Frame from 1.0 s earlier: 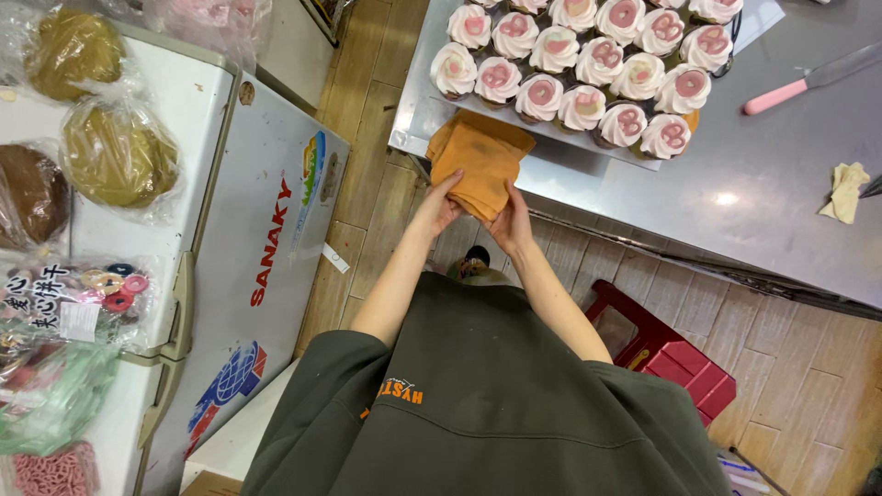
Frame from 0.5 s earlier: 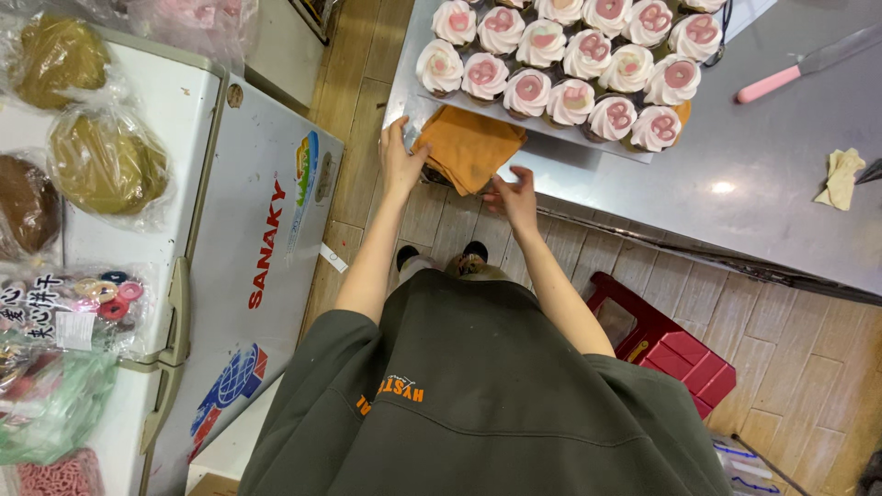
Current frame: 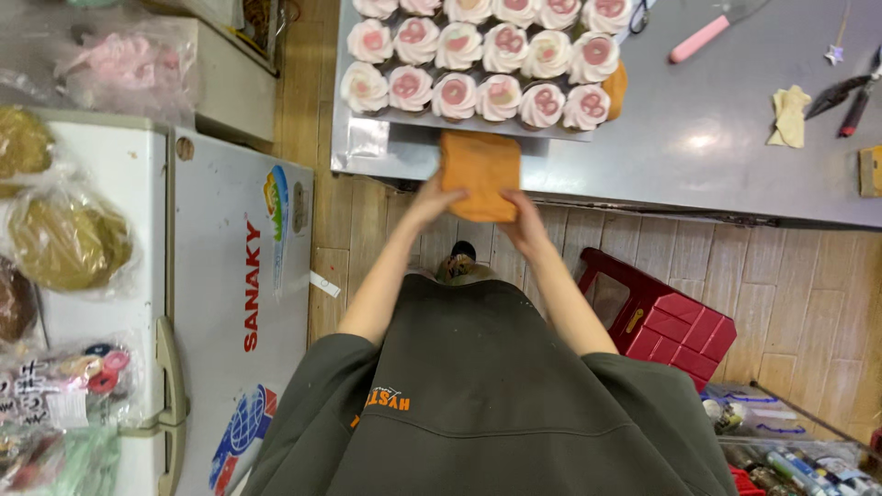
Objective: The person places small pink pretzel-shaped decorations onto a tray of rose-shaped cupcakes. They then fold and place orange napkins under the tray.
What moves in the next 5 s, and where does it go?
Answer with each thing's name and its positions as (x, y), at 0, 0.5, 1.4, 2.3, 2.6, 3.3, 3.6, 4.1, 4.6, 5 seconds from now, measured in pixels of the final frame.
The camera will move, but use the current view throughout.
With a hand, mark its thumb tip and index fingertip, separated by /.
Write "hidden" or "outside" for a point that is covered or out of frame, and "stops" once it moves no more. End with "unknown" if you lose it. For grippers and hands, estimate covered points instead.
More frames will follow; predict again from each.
stack of folded orange napkins: (480, 175) (720, 167) (687, 161) stops
single orange napkin: (615, 90) (615, 90) (676, 192) (463, 273) (403, 270) (492, 257) (412, 282) (393, 260) (434, 223) (472, 247)
left hand: (470, 190)/(460, 159) (643, 196)/(645, 148) (524, 258)/(530, 228) (430, 272)/(417, 247) (342, 273)/(275, 245) (407, 303)/(395, 293) (261, 321)/(315, 271) (315, 297)/(324, 279) (361, 255)/(353, 228) (375, 264)/(356, 265)
right hand: (505, 190)/(499, 182) (733, 189)/(764, 193) (682, 212)/(671, 176) (506, 233)/(510, 232) (488, 237)/(481, 241) (578, 207)/(576, 212) (591, 250)/(541, 220) (491, 229)/(482, 215) (520, 225)/(512, 201) (572, 221)/(577, 213)

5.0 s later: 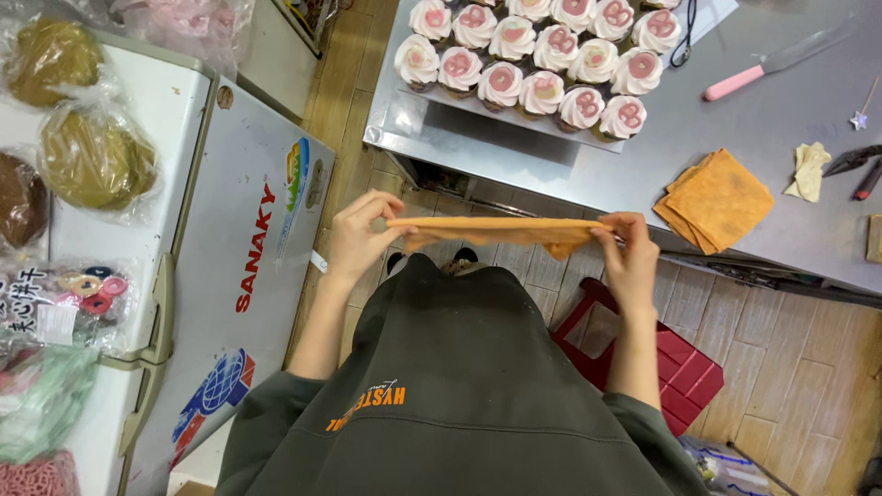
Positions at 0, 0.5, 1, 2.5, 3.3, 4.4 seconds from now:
single orange napkin: (499, 230) (484, 237) (499, 239) (724, 196) stops
tray of rose-frosted cupcakes: (542, 39) (542, 39) (542, 39) (552, 29) (529, 52) (517, 78)
left hand: (407, 225)/(389, 223) (399, 216)/(435, 202) (496, 246)/(501, 216) (437, 100)/(434, 89) (457, 166)/(457, 135) (466, 192)/(470, 166)
right hand: (597, 226)/(603, 218) (611, 242)/(561, 213) (546, 254)/(535, 217) (604, 144)/(601, 128) (583, 189)/(575, 168) (558, 227)/(556, 199)

